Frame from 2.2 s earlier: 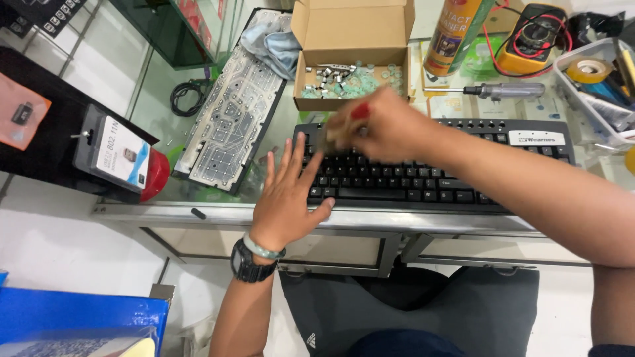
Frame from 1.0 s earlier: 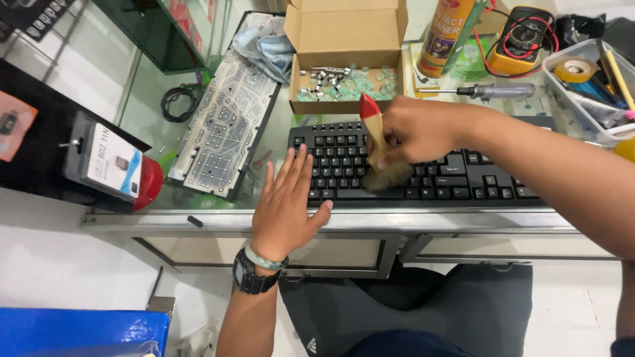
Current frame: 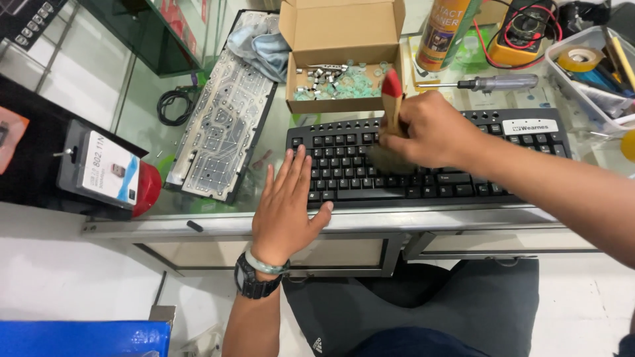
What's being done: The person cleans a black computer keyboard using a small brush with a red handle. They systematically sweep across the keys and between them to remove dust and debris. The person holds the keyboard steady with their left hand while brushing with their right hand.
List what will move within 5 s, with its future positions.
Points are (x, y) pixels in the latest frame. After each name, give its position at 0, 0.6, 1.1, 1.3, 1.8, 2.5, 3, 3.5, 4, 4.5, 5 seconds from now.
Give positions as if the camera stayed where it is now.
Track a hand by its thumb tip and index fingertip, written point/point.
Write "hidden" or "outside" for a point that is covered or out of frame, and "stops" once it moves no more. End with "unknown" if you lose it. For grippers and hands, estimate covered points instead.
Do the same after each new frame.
small wooden brush with red-tipped handle: (393, 121) (420, 114) (412, 105) (438, 136) (432, 110) (446, 105) (464, 114) (420, 121) (472, 140) (442, 170) (448, 157)
right hand: (385, 149)/(385, 142) (404, 140)/(406, 132) (402, 125)/(395, 112) (432, 158)/(412, 154) (421, 136)/(407, 126) (449, 124)/(454, 122) (454, 138)/(459, 135) (411, 145)/(401, 132) (461, 161)/(474, 153) (447, 170)/(433, 170) (450, 177)/(455, 176)

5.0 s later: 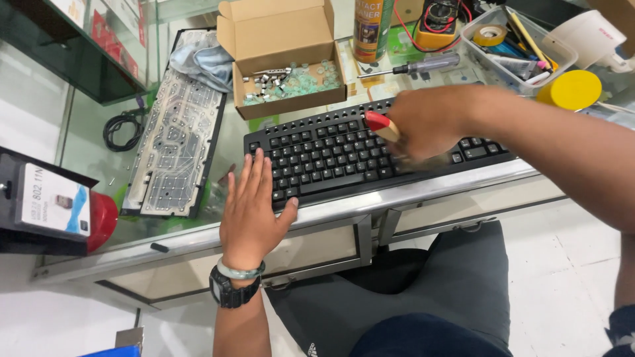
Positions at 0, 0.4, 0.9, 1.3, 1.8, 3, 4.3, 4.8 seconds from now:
small wooden brush with red-tipped handle: (392, 136) (323, 164) (410, 140) (379, 140) (324, 148) (345, 120) (452, 78) (422, 109)
left hand: (295, 199)/(269, 161) (295, 199)/(268, 161) (295, 200)/(268, 160) (294, 200)/(269, 160) (295, 202)/(269, 162) (293, 200)/(234, 156) (294, 202)/(266, 161) (291, 203)/(263, 161)
right hand: (397, 153)/(402, 152) (326, 178)/(326, 174) (426, 153)/(436, 152) (381, 166)/(371, 158) (326, 171)/(314, 166) (363, 121)/(375, 126) (448, 111)/(448, 102) (418, 125)/(406, 129)

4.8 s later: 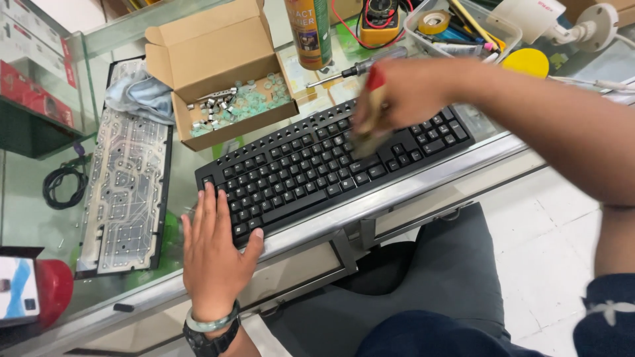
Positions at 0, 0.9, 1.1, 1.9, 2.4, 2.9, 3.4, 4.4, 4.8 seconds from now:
small wooden brush with red-tipped handle: (372, 111) (438, 78) (376, 132) (346, 165) (431, 108) (472, 112) (330, 265) (243, 286) (457, 128)
left hand: (258, 229)/(221, 190) (256, 229)/(219, 191) (255, 229)/(219, 190) (254, 229)/(218, 191) (257, 229)/(219, 192) (256, 230)/(219, 192) (257, 230)/(213, 191) (159, 287)/(149, 205) (253, 226)/(217, 188)
right hand: (372, 129)/(360, 134) (437, 100)/(428, 102) (380, 153)/(369, 148) (345, 180)/(332, 181) (430, 128)/(429, 129) (470, 124)/(453, 129) (315, 247)/(310, 241) (226, 276)/(210, 270) (430, 132)/(424, 122)

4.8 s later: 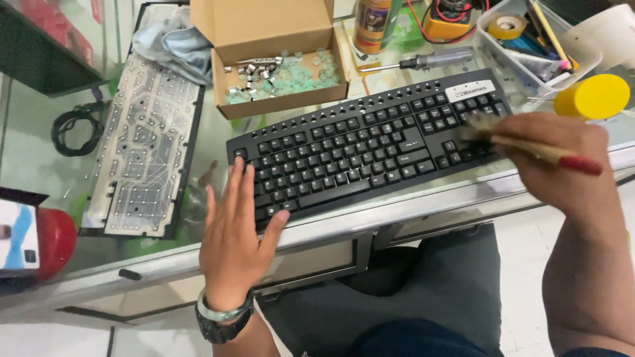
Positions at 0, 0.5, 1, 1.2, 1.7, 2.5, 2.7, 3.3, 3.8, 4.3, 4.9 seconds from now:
small wooden brush with red-tipped handle: (526, 147) (291, 185) (526, 57) (390, 88) (377, 76) (261, 108) (218, 132) (217, 164) (209, 197) (221, 151) (215, 151)
left hand: (285, 212)/(251, 164) (285, 213)/(261, 171) (285, 211)/(264, 168) (284, 211)/(245, 164) (274, 206)/(226, 164) (282, 212)/(197, 180) (289, 218)/(193, 177) (288, 218)/(188, 174) (288, 219)/(176, 183) (203, 229)/(174, 230) (202, 225)/(184, 228)
right hand: (492, 145)/(488, 134) (301, 185)/(287, 174) (501, 83)/(494, 70) (390, 112)/(372, 106) (372, 111)/(378, 96) (273, 138)/(269, 133) (236, 142)/(243, 149) (240, 190)/(241, 183) (219, 216)/(224, 210) (227, 177)/(213, 172) (234, 154)/(236, 164)

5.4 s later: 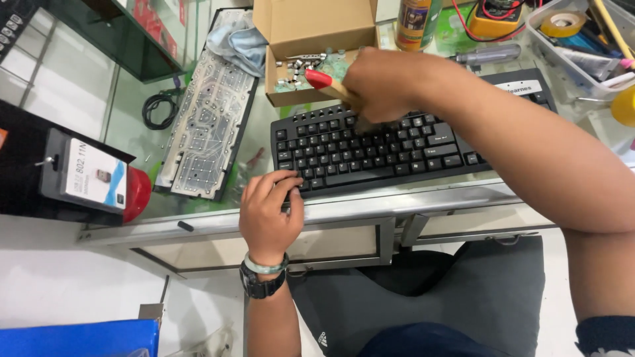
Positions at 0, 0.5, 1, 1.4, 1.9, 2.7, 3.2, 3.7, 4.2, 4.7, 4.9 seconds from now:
small wooden brush with red-tipped handle: (343, 95) (354, 101) (333, 124) (522, 58) (504, 63) (525, 84) (459, 102) (395, 142) (514, 70) (517, 51) (554, 87)
right hand: (353, 118)/(371, 113) (354, 121)/(348, 119) (335, 131)/(326, 128) (509, 93)/(519, 90) (510, 88)/(489, 98) (520, 106)/(505, 106) (459, 124)/(455, 125) (407, 154)/(397, 154) (513, 83)/(498, 78) (509, 78)/(491, 66) (540, 114)/(521, 102)

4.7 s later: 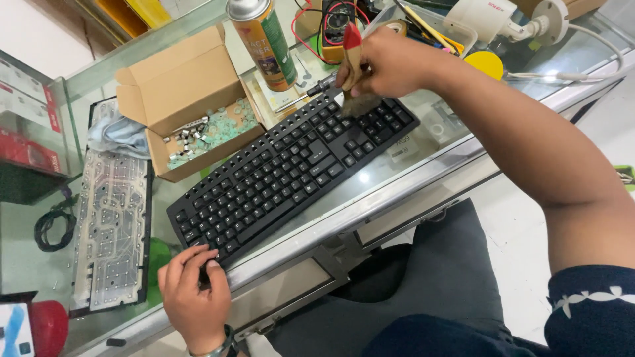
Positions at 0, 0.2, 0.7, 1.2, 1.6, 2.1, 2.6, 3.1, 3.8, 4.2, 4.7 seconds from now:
small wooden brush with red-tipped handle: (355, 71) (394, 91) (398, 84) (326, 85) (313, 81) (246, 145) (145, 225) (169, 242) (311, 193) (222, 295) (423, 122)
left hand: (207, 265)/(216, 253) (207, 264)/(217, 254) (208, 263)/(218, 254) (211, 261)/(217, 254) (214, 260)/(219, 253) (209, 259)/(187, 243) (231, 261)/(151, 250) (193, 288)/(132, 264) (203, 268)/(191, 245) stops
right hand: (360, 94)/(342, 89) (394, 116)/(378, 110) (406, 111)/(390, 108) (325, 97)/(328, 93) (327, 98)/(337, 95) (261, 169)/(266, 155) (162, 235)/(169, 227) (187, 270)/(193, 256) (317, 209)/(314, 215) (242, 266)/(217, 283) (432, 141)/(401, 126)

